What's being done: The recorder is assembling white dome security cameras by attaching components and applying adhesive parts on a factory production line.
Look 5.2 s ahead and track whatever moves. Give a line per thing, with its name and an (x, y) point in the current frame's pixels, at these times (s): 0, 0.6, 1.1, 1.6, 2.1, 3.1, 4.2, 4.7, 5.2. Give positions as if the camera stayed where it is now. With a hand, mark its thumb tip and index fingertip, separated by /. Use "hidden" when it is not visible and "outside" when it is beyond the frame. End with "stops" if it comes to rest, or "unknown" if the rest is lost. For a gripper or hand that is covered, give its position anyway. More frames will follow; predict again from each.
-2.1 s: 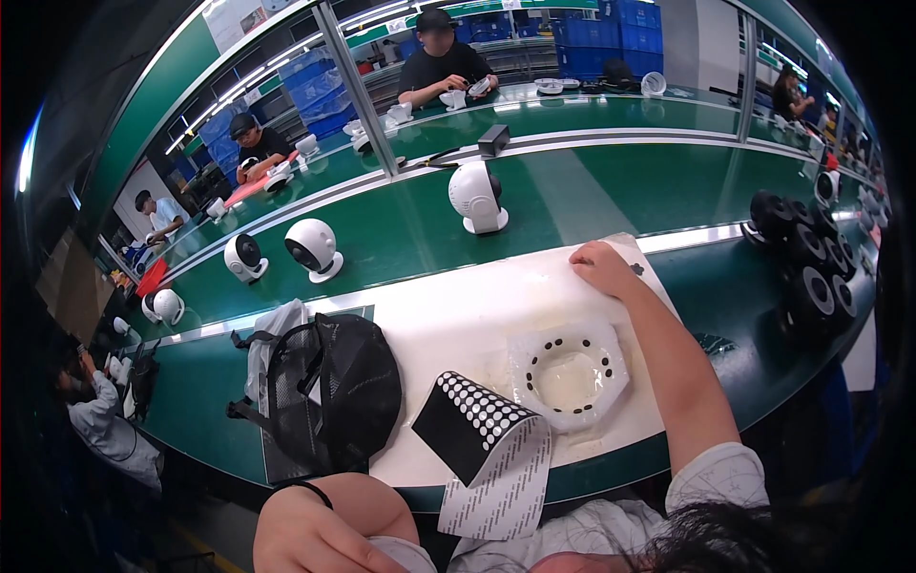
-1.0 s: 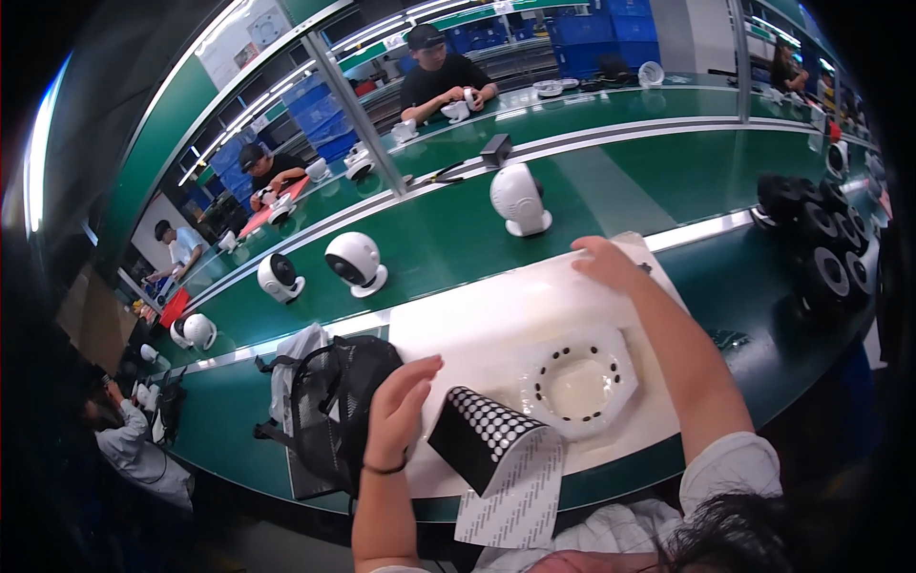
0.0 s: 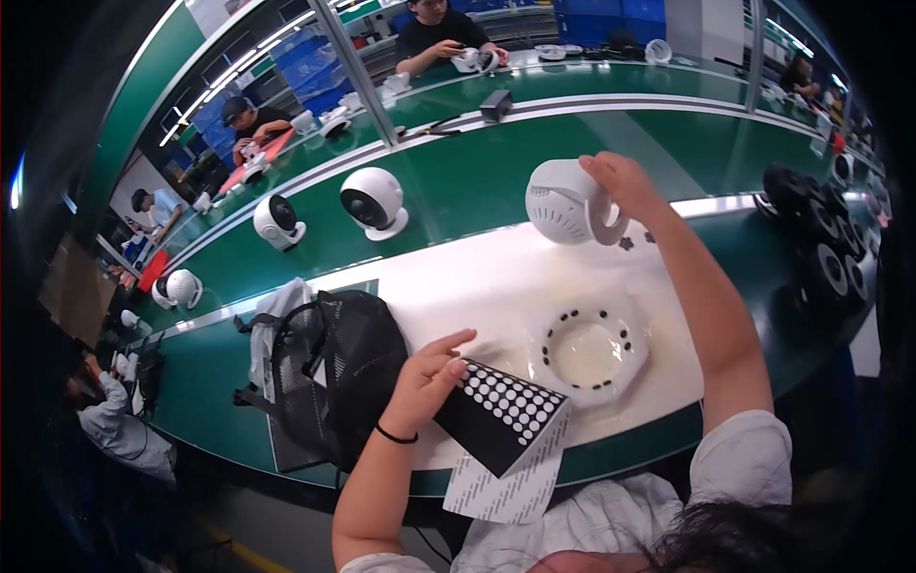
black adhesive pad sheet: (501, 418) (521, 460) (522, 453) (543, 441) (545, 443) (547, 445) (542, 450) (579, 448) (589, 435)
white dome camera: (572, 202) (590, 366) (595, 344) stops
left hand: (460, 365)/(466, 377) (501, 470)/(470, 423) (506, 452)/(450, 420) (514, 445)/(490, 432) (514, 444)/(495, 435) (512, 449)/(502, 447) (516, 450)/(506, 451) (551, 466)/(546, 453) (562, 451)/(565, 433)
right hand: (582, 161)/(592, 182) (531, 326)/(561, 323) (569, 441)/(544, 395) (597, 430)/(575, 390) (603, 411)/(607, 400) (616, 411)/(607, 397) (597, 445)/(594, 449) (640, 296)/(627, 222) (637, 328)/(605, 280)

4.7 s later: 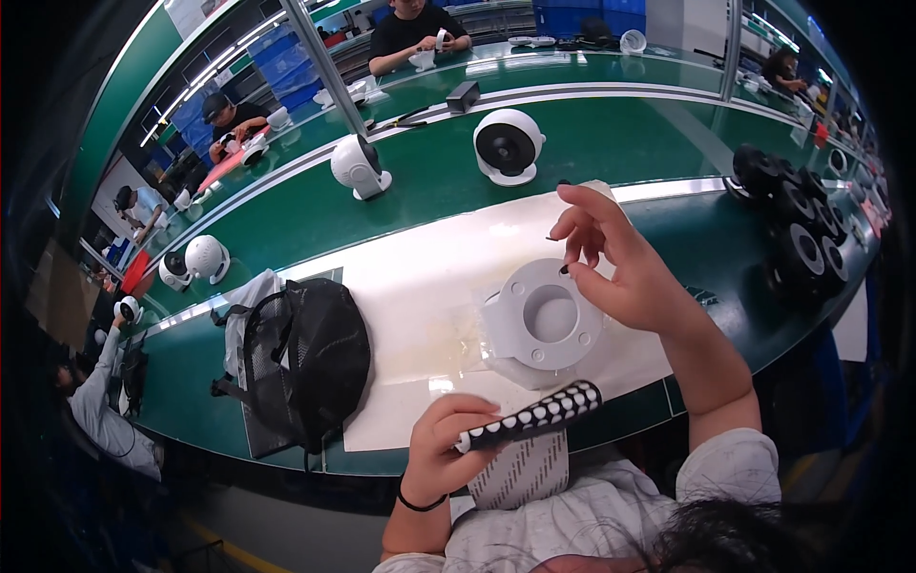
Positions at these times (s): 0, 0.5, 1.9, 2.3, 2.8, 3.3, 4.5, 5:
black adhesive pad sheet: (527, 421) (539, 410) (546, 411) (545, 411) (543, 406) (538, 399) (471, 413) (457, 423)
white dome camera: (542, 321) (542, 321) (542, 321) (542, 321) (542, 321) (542, 321) (525, 292) (458, 149)
left hand: (504, 441)/(495, 426) (517, 427)/(517, 407) (527, 423)/(533, 399) (527, 421)/(532, 399) (523, 417)/(522, 400) (510, 413)/(509, 402) (449, 430)/(423, 394) (436, 442)/(418, 417)
right hand: (582, 267)/(558, 193) (579, 298)/(532, 247) (564, 367)/(556, 363) (561, 361)/(559, 358) (567, 392)/(555, 356) (564, 410)/(567, 406) (577, 264)/(572, 264) (470, 196)/(474, 193)

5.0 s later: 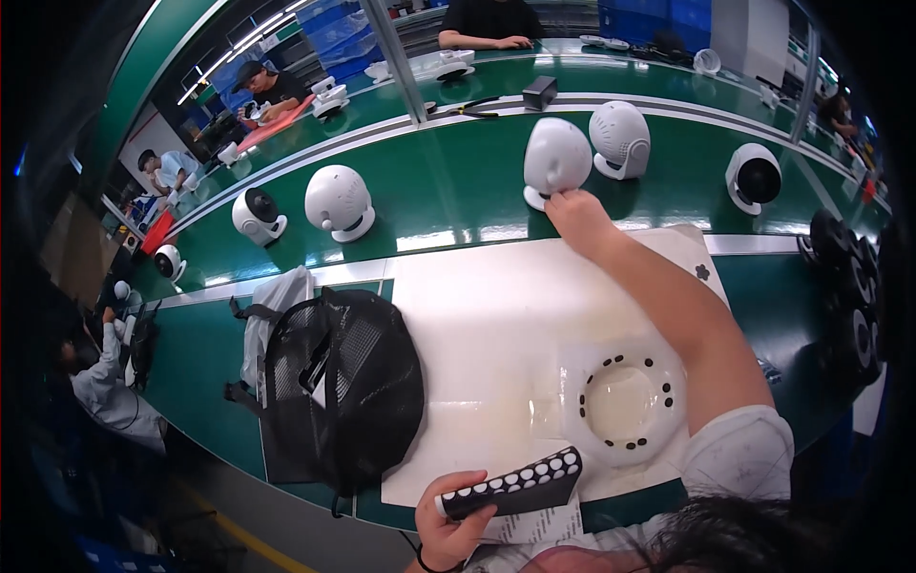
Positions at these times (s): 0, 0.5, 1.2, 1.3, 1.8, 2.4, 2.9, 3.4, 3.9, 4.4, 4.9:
black adhesive pad sheet: (515, 487) (502, 492) (516, 487) (526, 493) (555, 499) (540, 538) (521, 548) (532, 529) (593, 499) (574, 502) (544, 508)
white dome camera: (555, 162) (718, 214) stops
white dome camera: (618, 139) (631, 139) (679, 318) (635, 359) (603, 377) (554, 371) stops
left hand: (490, 505)/(472, 477) (475, 507)/(461, 482) (493, 503)/(475, 480) (501, 509)/(484, 487) (525, 513)/(513, 499) (535, 532)/(533, 528) (522, 534)/(516, 533) (521, 541)/(514, 535) (562, 510)/(559, 503) (540, 509)/(526, 507) (514, 511)/(496, 507)
right hand: (548, 213)/(553, 209) (621, 172)/(659, 156) (702, 327)/(692, 269) (655, 384)/(648, 328) (627, 443)/(634, 411) (580, 565)/(572, 569) (543, 569)/outside (576, 556)/(567, 571) (672, 410)/(704, 365) (646, 445)/(640, 456) (565, 448)/(572, 398)

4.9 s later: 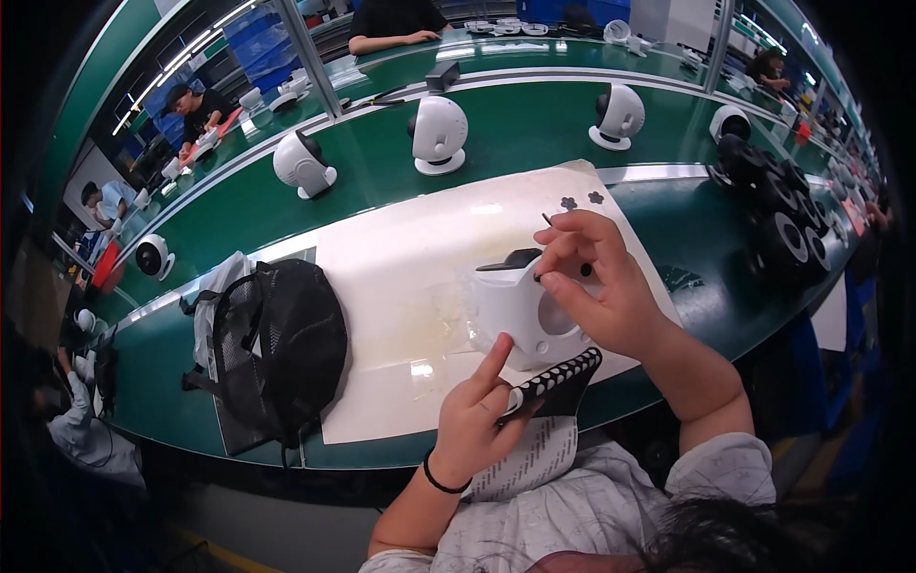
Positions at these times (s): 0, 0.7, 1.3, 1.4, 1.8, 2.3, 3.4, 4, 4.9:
black adhesive pad sheet: (551, 390) (521, 401) (494, 409) (491, 407) (477, 411) (474, 406) (423, 424) (408, 423) (377, 420)
white dome camera: (527, 307) (527, 307) (527, 307) (527, 307) (527, 307) (527, 307) (413, 115) (441, 115) (441, 115)
white dome camera: (438, 133) (438, 133) (438, 133) (438, 133) (438, 133) (438, 133) (438, 133) (513, 101) (353, 319)
left hand: (523, 405)/(506, 399) (501, 410)/(483, 406) (483, 416)/(457, 420) (477, 415)/(461, 412) (463, 418)/(445, 419) (454, 416)/(426, 421) (399, 444)/(386, 433) (388, 440)/(381, 420) (356, 427)/(353, 410)
right hand: (556, 286)/(550, 226) (533, 365)/(535, 360) (507, 391)/(502, 367) (501, 399)/(496, 373) (474, 426)/(476, 420) (519, 373)/(524, 364) (434, 166)/(438, 162) (515, 150)/(530, 132) (429, 374)/(439, 305)

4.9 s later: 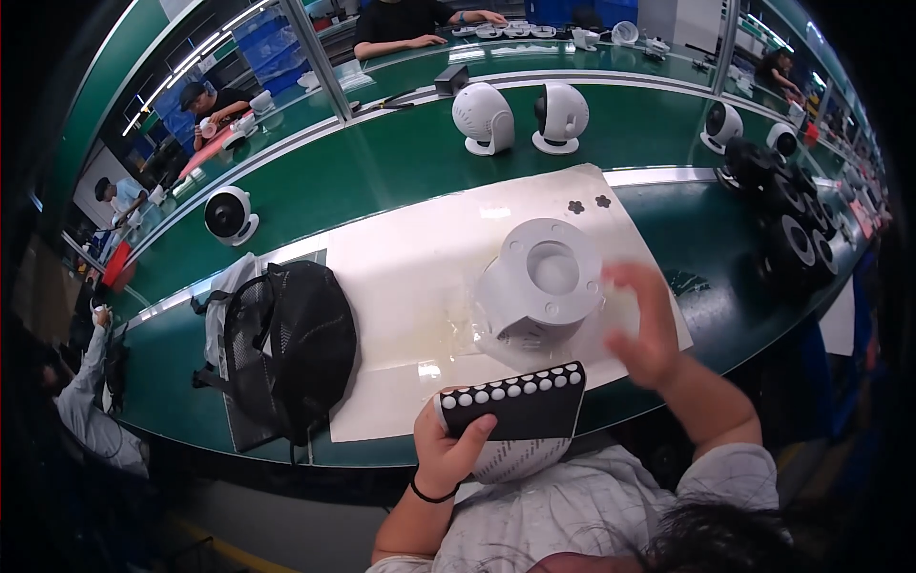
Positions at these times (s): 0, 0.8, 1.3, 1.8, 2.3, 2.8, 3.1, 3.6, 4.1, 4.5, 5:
black adhesive pad sheet: (512, 405) (519, 407) (519, 406) (543, 394) (532, 397) (517, 399) (510, 398) (497, 388) (476, 392) (456, 394) (456, 387)
left hand: (490, 416)/(482, 398) (493, 415)/(485, 405) (496, 414)/(491, 408) (514, 408)/(510, 386) (502, 414)/(505, 393) (491, 416)/(496, 391) (483, 415)/(486, 390) (482, 397)/(476, 380) (458, 402)/(442, 392) (439, 404)/(421, 395) (436, 397)/(421, 393)
right hand: (588, 345)/(601, 278) (587, 392)/(585, 369) (575, 395)/(571, 390) (571, 239)/(558, 181) (557, 281)/(495, 262) (497, 270)/(460, 226) (504, 290)/(470, 270) (505, 347)/(507, 340) (522, 381)/(519, 368) (506, 366)/(505, 364) (509, 356)/(503, 324)

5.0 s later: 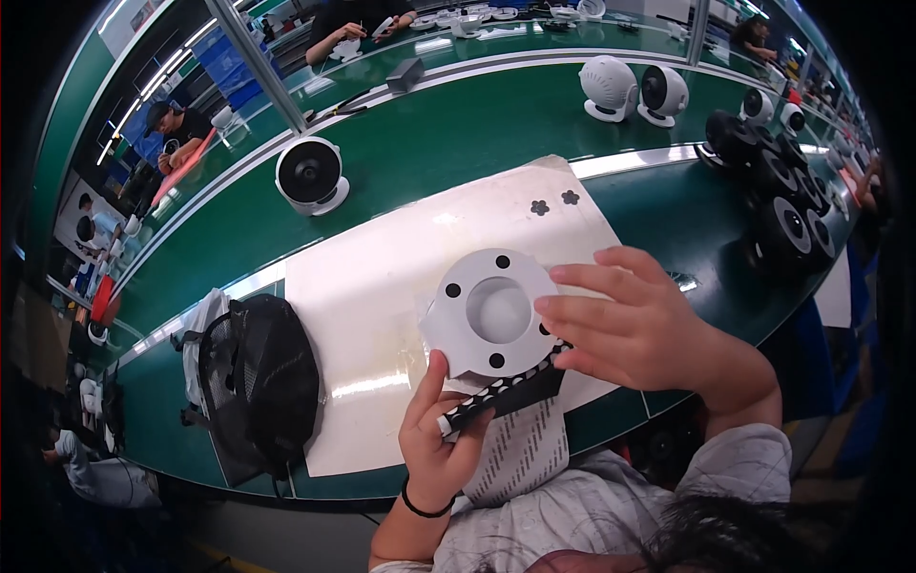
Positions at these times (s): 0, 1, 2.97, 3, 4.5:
black adhesive pad sheet: (507, 394) (430, 413) (434, 416) (434, 416) (413, 424)
white dome camera: (608, 87) (608, 87) (405, 339) (405, 337) (409, 333)
left hand: (485, 408)/(471, 406) (403, 426)/(364, 386) (413, 434)/(400, 417) (412, 433)/(398, 417) (423, 425)/(413, 408)
right hand: (569, 355)/(561, 323) (552, 134)/(554, 131) (449, 291)/(446, 296) (448, 289)/(447, 295) (444, 444)/(426, 463)

